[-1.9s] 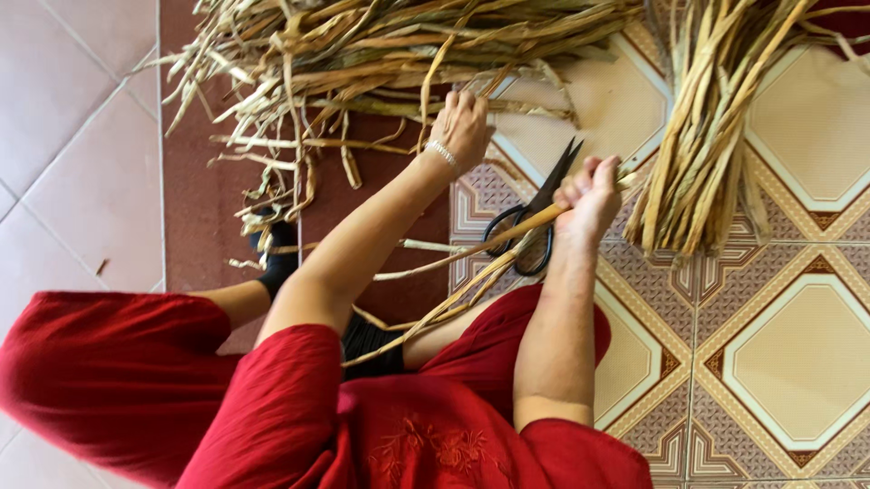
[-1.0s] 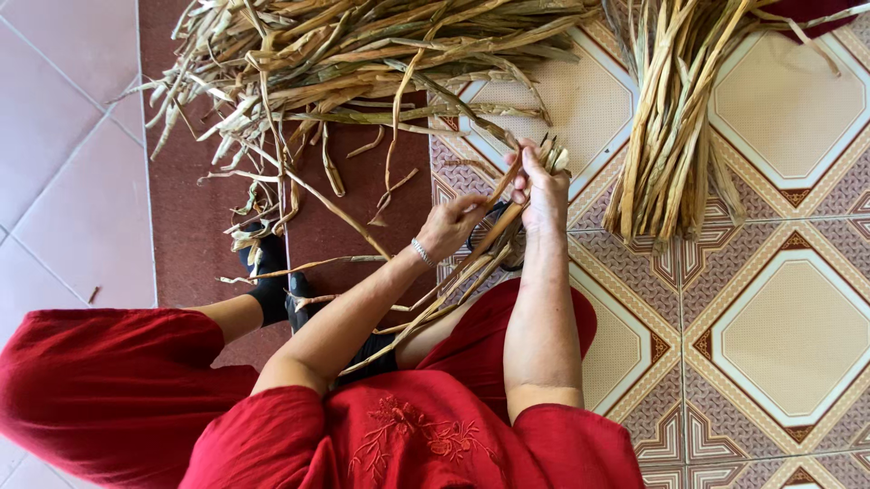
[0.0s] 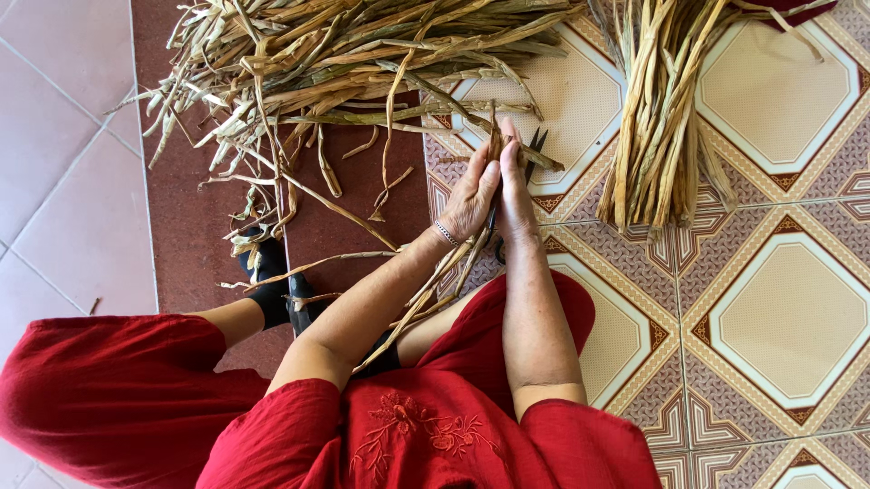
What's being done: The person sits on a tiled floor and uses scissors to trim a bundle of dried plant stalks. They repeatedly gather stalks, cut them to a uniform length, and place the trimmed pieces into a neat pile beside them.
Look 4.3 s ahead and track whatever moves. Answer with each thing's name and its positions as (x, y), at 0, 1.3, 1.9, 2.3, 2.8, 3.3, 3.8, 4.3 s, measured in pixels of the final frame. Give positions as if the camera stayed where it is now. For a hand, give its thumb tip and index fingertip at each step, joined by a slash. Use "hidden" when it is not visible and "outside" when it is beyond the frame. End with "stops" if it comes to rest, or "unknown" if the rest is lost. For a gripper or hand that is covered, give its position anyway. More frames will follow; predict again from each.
black-handled scissors: (521, 190) (485, 212) (181, 254) (207, 236) (466, 178) (479, 201) (435, 232) (435, 232)
small bunch of dried stalks: (473, 231) (236, 170) (213, 209) (203, 219) (32, 167) (204, 169) (443, 150) (496, 175)
left hand: (494, 168)/(493, 140) (248, 84)/(238, 71) (253, 154)/(271, 141) (244, 163)/(260, 159) outside (247, 96)/(251, 94) (464, 143)/(449, 47) (411, 217)/(397, 210)
right hand: (519, 146)/(509, 121) (490, 194)/(515, 192) (340, 246)/(318, 187) (303, 232)/(305, 192) (462, 199)/(483, 182) (463, 198)/(490, 172) (447, 146)/(446, 118) (643, 97)/(608, 97)

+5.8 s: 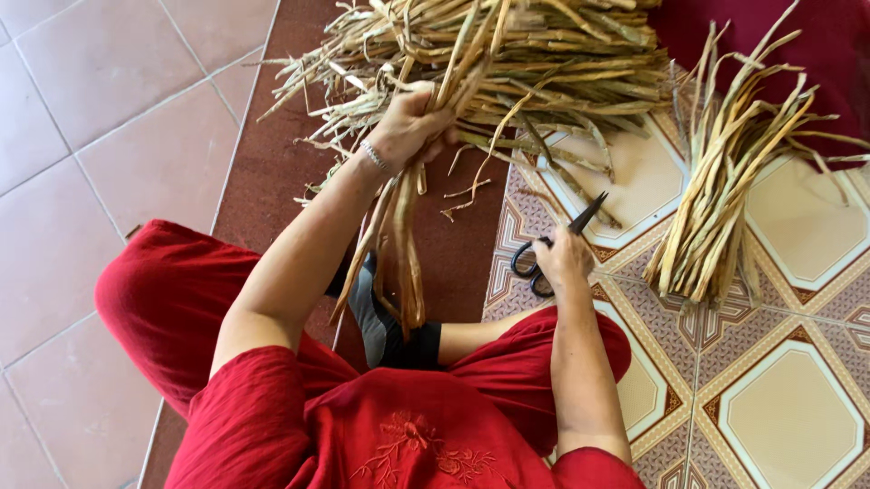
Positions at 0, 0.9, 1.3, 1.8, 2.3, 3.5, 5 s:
black-handled scissors: (559, 244) (495, 198) (368, 175) (354, 168) (376, 169) (388, 162) (409, 180)
small bunch of dried stalks: (415, 149) (307, 93) (255, 103) (238, 117) (221, 121) (241, 138) (264, 154)
left hand: (450, 109)/(452, 114) (352, 75)/(345, 75) (305, 95)/(303, 87) (288, 103)/(291, 94) (260, 113)/(271, 110) (278, 139)/(285, 136) (297, 138)/(318, 118)
right hand: (534, 245)/(548, 240) (486, 225)/(492, 201) (408, 196)/(367, 177) (372, 188)/(356, 182) (414, 179)/(372, 176) (415, 190)/(390, 167) (438, 202)/(409, 182)

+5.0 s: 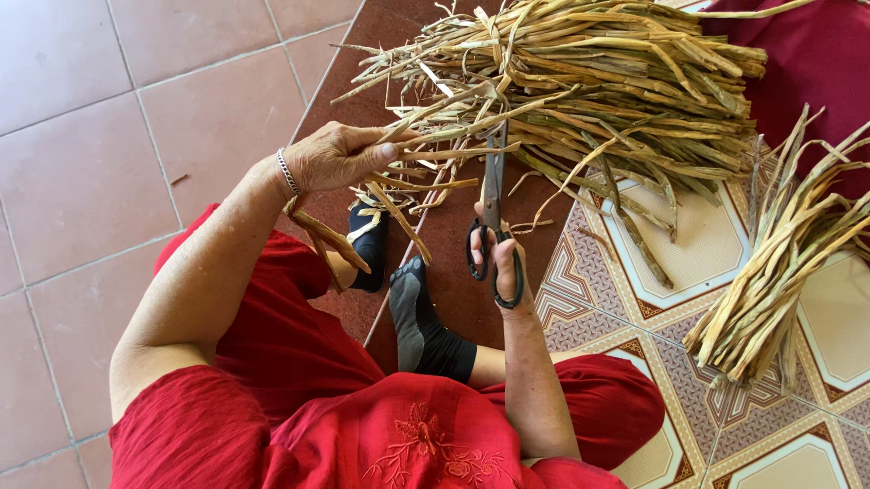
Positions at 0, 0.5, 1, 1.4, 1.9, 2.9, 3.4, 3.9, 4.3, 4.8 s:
black-handled scissors: (493, 217) (529, 232) (465, 234) (472, 227) (496, 237) (564, 306) stops
small bunch of dried stalks: (356, 160) (356, 158) (368, 163) (373, 176) (358, 159) (576, 245) (731, 267) (748, 332) (766, 307) (790, 309)
left hand: (395, 154)/(414, 134) (395, 140)/(406, 111) (409, 152)/(420, 113) (418, 177)/(432, 138) (395, 175)/(401, 131) (614, 132)/(592, 160) unknown
right hand: (513, 242)/(479, 209) (536, 259)/(508, 217) (493, 262)/(446, 232) (487, 249)/(450, 226) (496, 254)/(481, 242) (471, 308)/(545, 236) (665, 335)/(689, 313) (706, 343)/(767, 348) (698, 331)/(774, 330) (630, 272)/(658, 265)

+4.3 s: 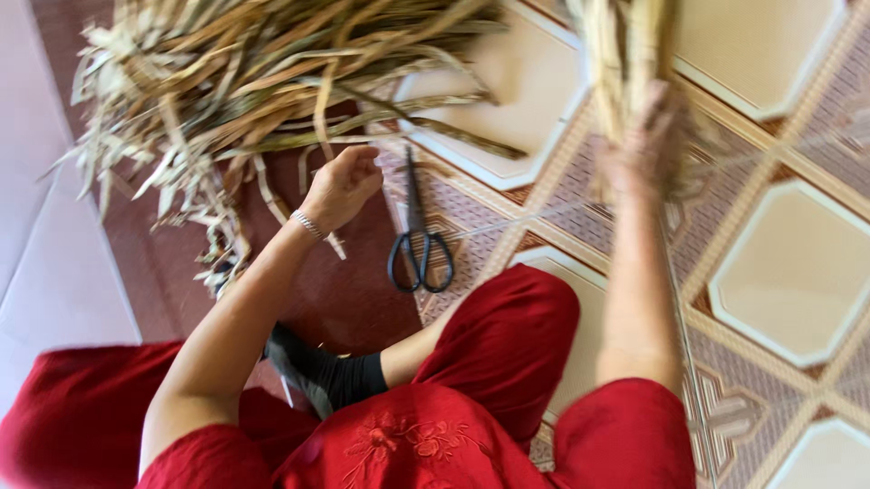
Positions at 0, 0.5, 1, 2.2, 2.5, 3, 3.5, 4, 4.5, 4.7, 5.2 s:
small bunch of dried stalks: hidden hidden (438, 126) (432, 155) (458, 174) (471, 217) (458, 205) (456, 207) (452, 207) (484, 225) (426, 220)
left hand: (378, 176)/(376, 152) (349, 78)/(306, 14) (362, 179)/(364, 155) (428, 178)/(430, 161) (454, 186)/(456, 203) (416, 279)/(416, 285) (368, 270)/(363, 255) (413, 139)/(410, 135) (433, 228)/(427, 223) (445, 262)/(434, 265) (351, 277)/(347, 267)
right hand: (592, 139)/(661, 82) (470, 144)/(490, 114) (452, 128)/(454, 127) (452, 133)/(438, 132) (490, 129)/(475, 141) (543, 139)/(532, 143) (551, 122)/(534, 124) (540, 124)/(523, 120) (552, 114)/(539, 112) (600, 110)/(588, 113) (580, 119)/(565, 120)

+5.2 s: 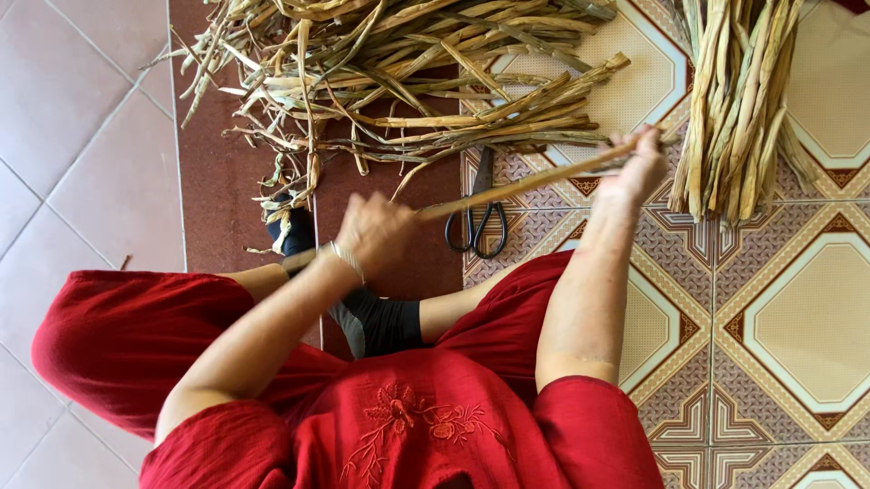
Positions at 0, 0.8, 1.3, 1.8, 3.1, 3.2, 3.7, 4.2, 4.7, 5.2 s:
small bunch of dried stalks: (489, 197) (492, 212) (499, 199) (499, 205) (515, 189) (515, 193) (492, 203) (485, 215) (501, 209) (494, 209)
left hand: (407, 233)/(405, 223) (476, 164)/(474, 162) (492, 210)/(483, 211) (405, 240)/(397, 247) (514, 204)/(506, 207) (501, 218)/(494, 220) (381, 232)/(378, 234) (499, 138)/(495, 129) (522, 151)/(518, 152) (500, 226)/(489, 223)
right hand: (660, 134)/(644, 132) (602, 130)/(577, 126) (629, 130)/(613, 126) (653, 138)/(644, 135) (643, 120)/(632, 124) (648, 126)/(639, 130) (686, 141)/(670, 143) (647, 123)/(634, 139) (615, 122)/(603, 118) (636, 141)/(623, 142)

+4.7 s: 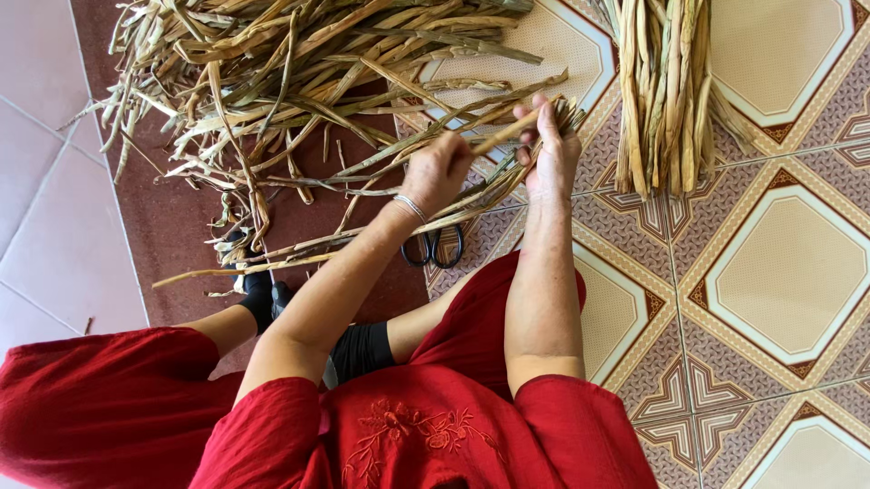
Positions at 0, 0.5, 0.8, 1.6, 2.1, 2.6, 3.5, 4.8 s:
small bunch of dried stalks: (455, 211) (449, 212) (449, 219) (473, 212) (451, 212) (458, 203) (444, 214) (470, 214)
left hand: (467, 151)/(463, 152) (456, 228)/(445, 227) (412, 227)/(405, 229) (486, 158)/(483, 161) (444, 240)/(434, 236) (444, 133)/(432, 112) (415, 236)/(405, 238) (500, 136)/(495, 137)
right hand: (550, 109)/(539, 106) (576, 124)/(563, 126) (592, 131)/(579, 131) (562, 122)/(550, 119) (599, 132)/(582, 136) (570, 127)/(570, 129) (565, 130)/(556, 129) (565, 133)/(554, 134)

